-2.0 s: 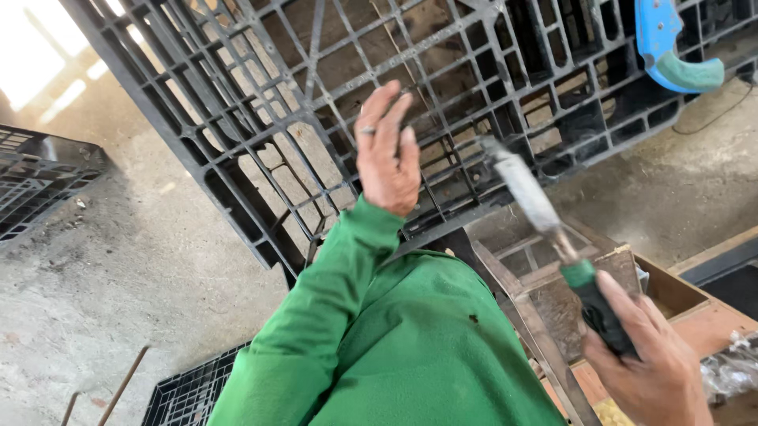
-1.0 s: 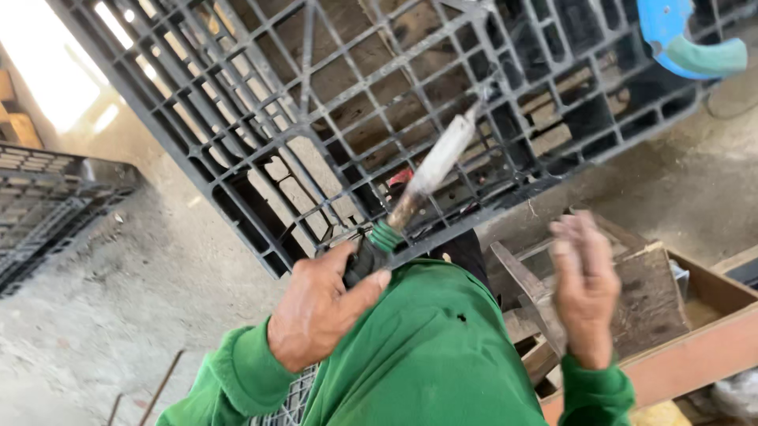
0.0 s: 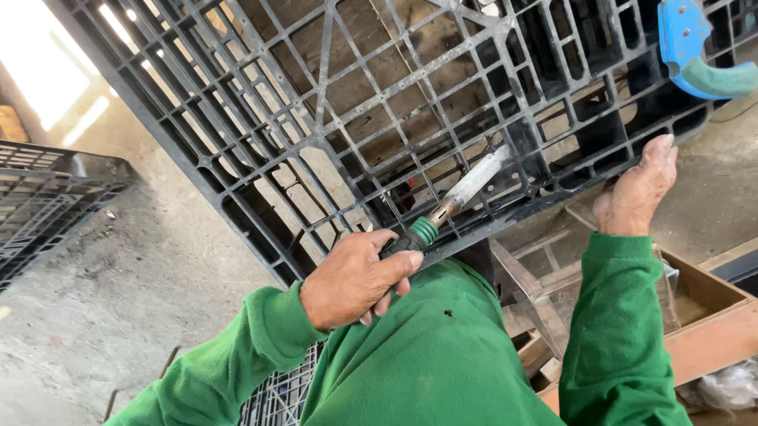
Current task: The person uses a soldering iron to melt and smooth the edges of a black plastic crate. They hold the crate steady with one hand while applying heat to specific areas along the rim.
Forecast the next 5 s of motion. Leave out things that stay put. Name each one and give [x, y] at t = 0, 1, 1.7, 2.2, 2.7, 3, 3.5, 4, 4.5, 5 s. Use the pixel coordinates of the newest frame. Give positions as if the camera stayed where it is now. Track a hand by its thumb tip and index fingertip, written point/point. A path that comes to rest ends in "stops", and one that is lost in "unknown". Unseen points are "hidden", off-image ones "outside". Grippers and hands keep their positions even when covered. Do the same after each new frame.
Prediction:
soldering iron with green and black handle: [426, 228] [442, 223] [445, 223] [444, 220] [445, 218] [439, 219] [429, 223] [435, 220] [445, 217] [444, 217]
left hand: [414, 260]/[407, 266] [398, 263]/[417, 214] [397, 263]/[420, 213] [393, 255]/[419, 209] [396, 251]/[421, 208] [398, 246]/[416, 204] [398, 255]/[409, 207] [402, 249]/[413, 205] [412, 245]/[420, 202] [414, 242]/[422, 199]
right hand: [669, 137]/[654, 120] [669, 129]/[650, 122] [670, 134]/[658, 117] [671, 133]/[654, 123] [671, 133]/[655, 124] [669, 131]/[654, 124] [682, 126]/[670, 113] [679, 131]/[666, 117] [676, 132]/[660, 123] [676, 132]/[659, 118]

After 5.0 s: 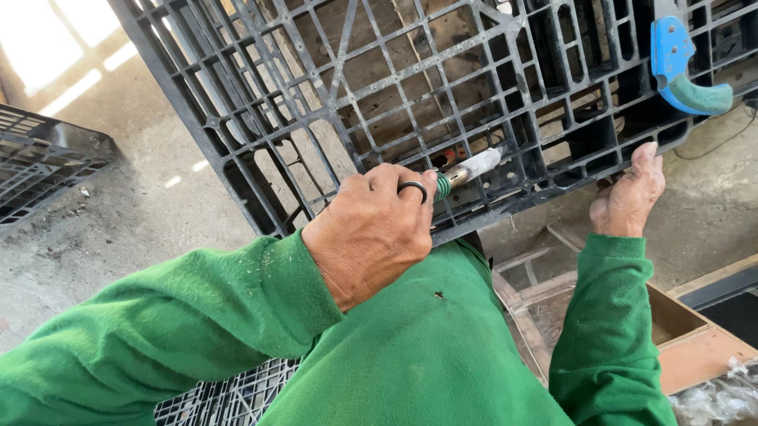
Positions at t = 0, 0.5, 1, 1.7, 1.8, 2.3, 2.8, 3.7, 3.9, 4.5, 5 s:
soldering iron with green and black handle: [442, 186] [456, 168] [467, 161] [472, 156] [458, 162] [437, 208] [494, 235] [592, 224] [601, 211] [586, 210] [588, 203]
left hand: [410, 209]/[421, 167] [415, 184]/[403, 159] [414, 181]/[399, 163] [418, 175]/[398, 154] [416, 174]/[401, 144] [420, 246]/[418, 240] [493, 277]/[489, 280] [607, 271]/[604, 288] [613, 258]/[612, 272] [603, 255]/[596, 268] [604, 249]/[594, 254]
right hand: [656, 143]/[640, 130] [656, 144]/[641, 135] [652, 146]/[637, 139] [651, 146]/[640, 134] [652, 146]/[640, 133] [651, 141]/[641, 128] [646, 148]/[644, 126] [631, 141]/[617, 133] [634, 139]/[619, 129] stops

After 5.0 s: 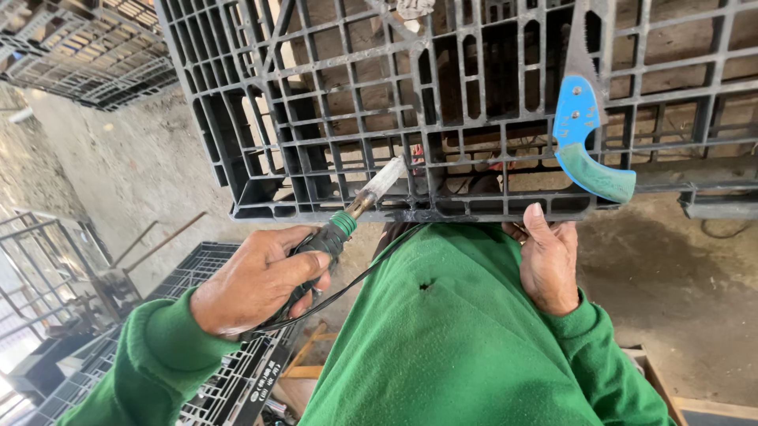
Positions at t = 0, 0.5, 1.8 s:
soldering iron with green and black handle: [345, 221] [325, 225] [311, 231]
left hand: [321, 260]/[332, 266] [306, 262]/[305, 281] [306, 256]/[309, 275]
right hand: [537, 208]/[538, 192] [542, 210]/[544, 191] [541, 218]/[540, 207]

